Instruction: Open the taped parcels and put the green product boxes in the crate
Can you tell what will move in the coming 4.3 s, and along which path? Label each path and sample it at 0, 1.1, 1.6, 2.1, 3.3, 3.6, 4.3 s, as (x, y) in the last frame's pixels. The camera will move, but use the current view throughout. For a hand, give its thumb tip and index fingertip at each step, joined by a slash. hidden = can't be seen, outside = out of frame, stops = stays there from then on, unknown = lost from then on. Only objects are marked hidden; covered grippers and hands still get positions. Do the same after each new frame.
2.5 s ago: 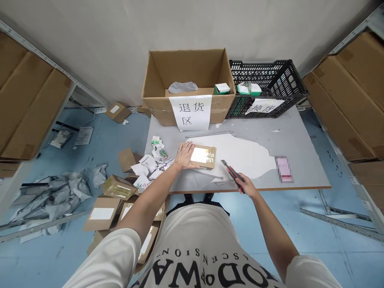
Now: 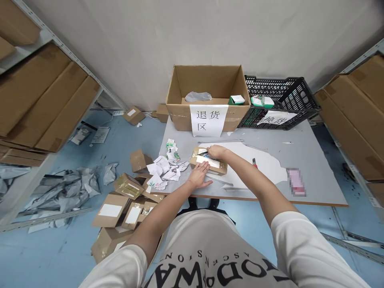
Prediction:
left hand: (212, 182)/(210, 165) (212, 184)/(210, 166) (212, 183)/(210, 166) (204, 168)/(206, 157) (194, 168)/(200, 151) (205, 165)/(196, 148) (194, 154)/(195, 151)
right hand: (209, 154)/(209, 152) (200, 146)/(200, 147) (218, 145)/(223, 141) (224, 158)/(222, 149) (216, 183)/(210, 174) (219, 166)/(227, 153) (229, 160)/(230, 154)

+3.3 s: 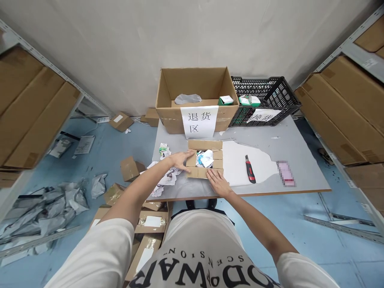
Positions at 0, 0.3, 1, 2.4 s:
left hand: (189, 171)/(194, 153) (200, 166)/(190, 150) (188, 157)/(189, 153) (195, 164)/(195, 153)
right hand: (212, 183)/(205, 175) (214, 166)/(220, 153) (223, 160)/(224, 153) (224, 154)/(221, 155)

